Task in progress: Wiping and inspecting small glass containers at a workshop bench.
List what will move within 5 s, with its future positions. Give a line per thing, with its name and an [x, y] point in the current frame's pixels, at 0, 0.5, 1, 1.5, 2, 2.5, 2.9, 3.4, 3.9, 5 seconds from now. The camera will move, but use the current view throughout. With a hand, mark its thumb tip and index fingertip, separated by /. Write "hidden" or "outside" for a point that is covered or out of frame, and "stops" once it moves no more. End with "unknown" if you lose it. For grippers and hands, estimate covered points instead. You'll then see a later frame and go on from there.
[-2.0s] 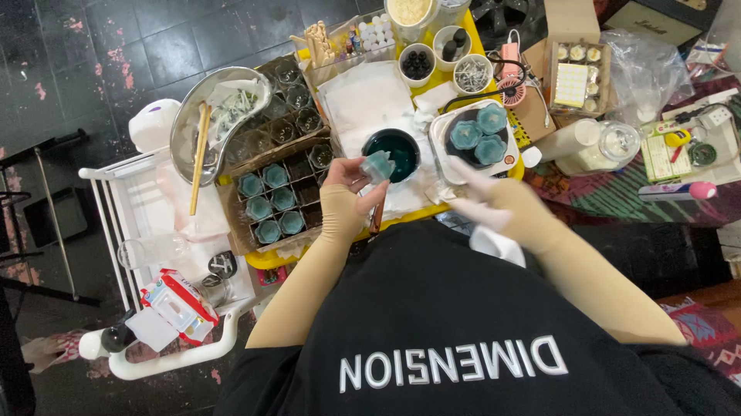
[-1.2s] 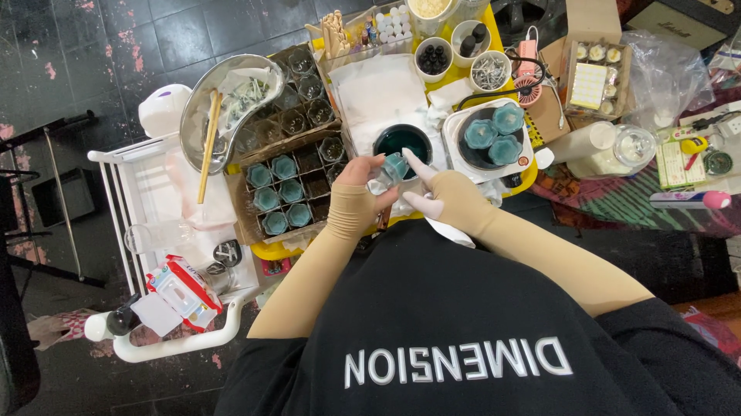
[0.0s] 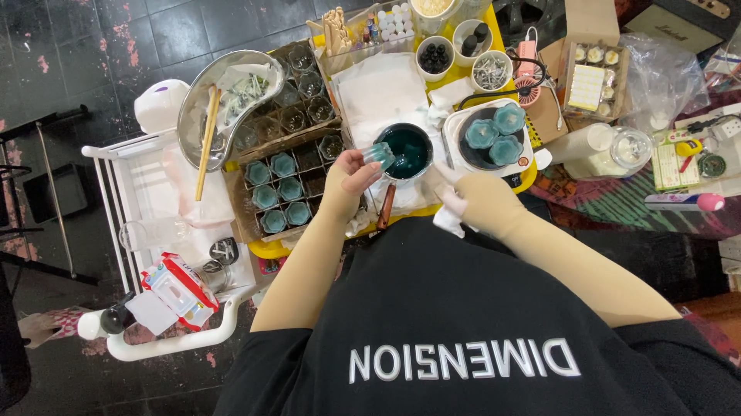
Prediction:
small glass with teal wax: [379, 156] [388, 166] [399, 166] [402, 171] [399, 172] [380, 155] [378, 153] [385, 168] [383, 181] [394, 184]
white tissue: [449, 220] [444, 215] [444, 215] [451, 204] [437, 217] [438, 227] [432, 225] [449, 218] [424, 182] [412, 183]
left hand: [375, 163]/[371, 153] [388, 187]/[372, 156] [398, 184]/[383, 164] [400, 188]/[392, 168] [402, 190]/[395, 165] [384, 166]/[370, 149] [383, 163]/[369, 147] [369, 167]/[390, 155] [365, 179]/[391, 162] [385, 192]/[391, 171]
right hand: [441, 190]/[437, 160] [438, 187]/[410, 166] [441, 185]/[411, 163] [442, 178]/[417, 167] [443, 186]/[418, 177] [441, 206]/[421, 159] [446, 211]/[428, 170] [446, 177]/[418, 158] [436, 172]/[430, 152] [415, 185]/[409, 177]

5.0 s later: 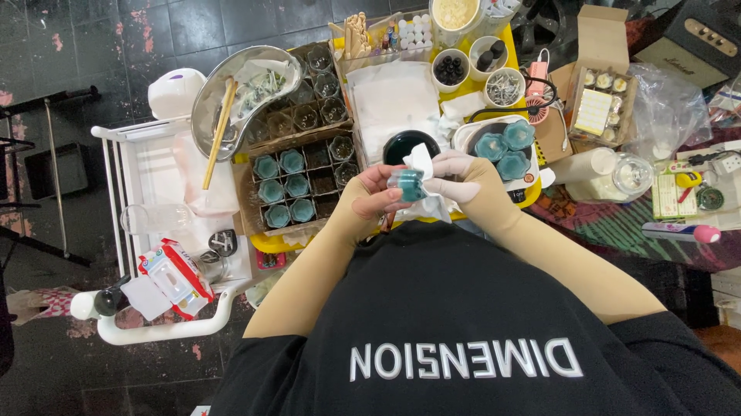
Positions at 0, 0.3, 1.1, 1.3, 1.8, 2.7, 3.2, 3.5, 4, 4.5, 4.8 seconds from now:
small glass with teal wax: [406, 185] [406, 187] [403, 188] [407, 191] [404, 181] [407, 172] [401, 169] [402, 186] [407, 195] [413, 192] [402, 188]
white tissue: [426, 185] [430, 187] [422, 181] [436, 177] [413, 163] [432, 161] [440, 169] [447, 172] [408, 175] [410, 168] [434, 153]
left hand: [397, 192]/[404, 172] [394, 189]/[407, 175] [389, 187]/[405, 173] [392, 192]/[408, 175] [396, 179]/[401, 163] [414, 191]/[397, 157] [405, 189]/[389, 156] [385, 185]/[401, 166] [394, 190]/[404, 171] [404, 203]/[406, 172] [387, 197]/[399, 167]
right hand: [429, 187]/[423, 179] [431, 187]/[431, 182] [425, 177]/[422, 182] [435, 168]/[424, 166] [430, 193]/[421, 180] [432, 178]/[427, 155] [450, 171]/[440, 160] [460, 179]/[454, 171] [427, 184]/[420, 173] [428, 174]/[422, 175] [427, 181]/[423, 159]

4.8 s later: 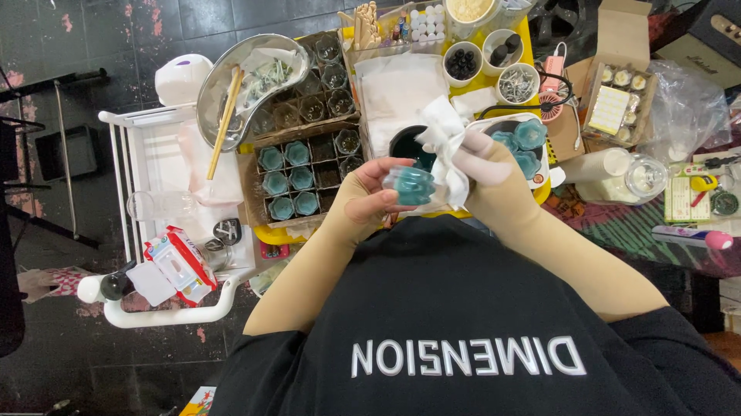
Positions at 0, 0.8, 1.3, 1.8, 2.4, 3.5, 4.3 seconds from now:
white tissue: [446, 150] [431, 185] [445, 178] [433, 194] [446, 173] [430, 197] [433, 183]
left hand: [395, 194]/[409, 164] [414, 202]/[408, 165] [391, 188]/[407, 164] [397, 188]/[411, 166] [383, 193]/[404, 168] [393, 203]/[407, 179] [405, 202]/[398, 170]
right hand: [437, 179]/[434, 157] [430, 196]/[430, 185] [454, 175]/[448, 173] [427, 203]/[440, 194] [456, 169]/[454, 169] [439, 199]/[437, 196] [450, 198]/[443, 179]

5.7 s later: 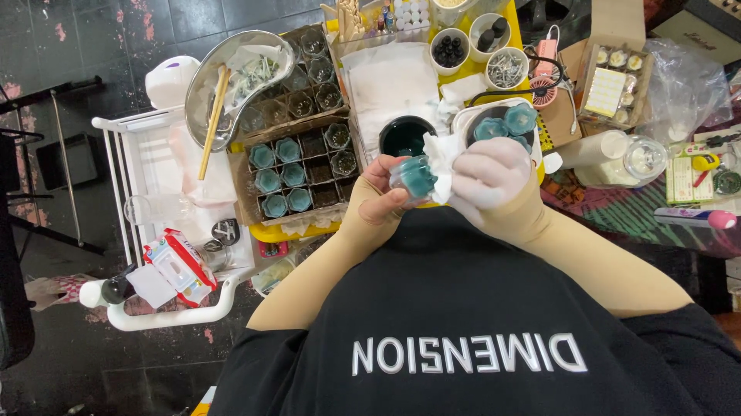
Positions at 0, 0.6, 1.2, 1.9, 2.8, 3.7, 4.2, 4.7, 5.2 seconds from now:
small glass with teal wax: [413, 178] [415, 182] [399, 188] [420, 197] [409, 188] [413, 186] [429, 187] [405, 173] [398, 185]
white tissue: [442, 163] [465, 197] [467, 162] [448, 154] [449, 165] [435, 188] [436, 200] [471, 197] [446, 164]
left hand: [402, 192]/[406, 165] [399, 192]/[409, 167] [376, 187]/[403, 168] [404, 203]/[418, 176] [396, 196]/[407, 167] [414, 211]/[387, 154] [425, 205]/[428, 172] [403, 194]/[398, 151] [376, 187]/[403, 162]
right hand: [449, 195]/[449, 181] [458, 221]/[474, 205] [514, 173]/[473, 149] [440, 177]/[454, 143] [458, 157]/[442, 127] [432, 167]/[413, 168] [443, 159]/[420, 162] [460, 170]/[446, 182] [448, 158]/[443, 146]

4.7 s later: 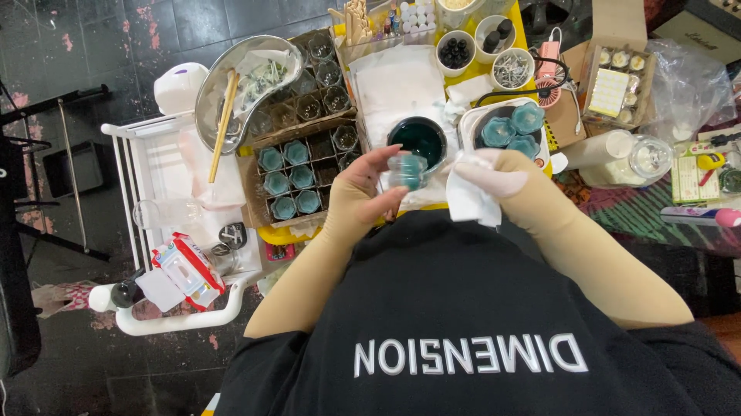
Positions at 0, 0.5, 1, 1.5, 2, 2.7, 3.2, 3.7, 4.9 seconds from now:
small glass with teal wax: [406, 171] [400, 183] [365, 139] [362, 102] [360, 77] stops
white tissue: [472, 193] [447, 161] [422, 172] [503, 185] [483, 181] [425, 182] [431, 184] [433, 186] [433, 157]
small glass with teal wax: [296, 153] [296, 153] [296, 153] [296, 153] [296, 153] [296, 153] [291, 155] [303, 170] [415, 165]
left hand: [405, 192]/[399, 149] [378, 185]/[404, 160] [363, 149]/[357, 124] [378, 87]/[370, 67] [358, 116]/[342, 102] [302, 167]/[279, 157] [308, 164]/[279, 159] [298, 173]/[304, 164] [421, 185]/[396, 157]
right hand: [461, 167]/[447, 179] [449, 154]/[444, 143] [432, 182]/[419, 167] [531, 179]/[514, 177] [510, 177]/[494, 176] [447, 168]/[436, 175] [453, 172]/[441, 179] [455, 173]/[443, 180] [441, 172]/[439, 150]

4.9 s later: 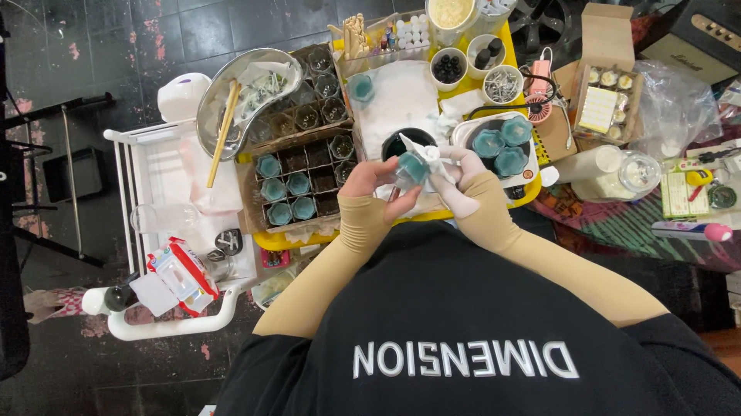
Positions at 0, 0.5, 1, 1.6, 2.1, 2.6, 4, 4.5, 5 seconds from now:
white tissue: [428, 162] [441, 150] [408, 162] [402, 173] [417, 187] [452, 209] [463, 206] [430, 216] [440, 217]
small glass with teal wax: [411, 169] [389, 176] hidden hidden [429, 196] [440, 189] [382, 91] stops
left hand: [416, 189]/[393, 161] [369, 177]/[383, 161] [399, 183]/[401, 163] [406, 199]/[380, 147] [418, 216]/[420, 182] [431, 211]/[420, 152] [320, 170]/[303, 157] [313, 226]/[286, 215] [311, 227]/[288, 217]
right hand: [436, 177]/[434, 156] [455, 159]/[450, 126] [422, 211]/[403, 188] [424, 204]/[408, 186] [429, 190]/[420, 171] [457, 166]/[440, 182] [470, 191]/[452, 194] [435, 198]/[424, 206] [445, 199]/[429, 205]

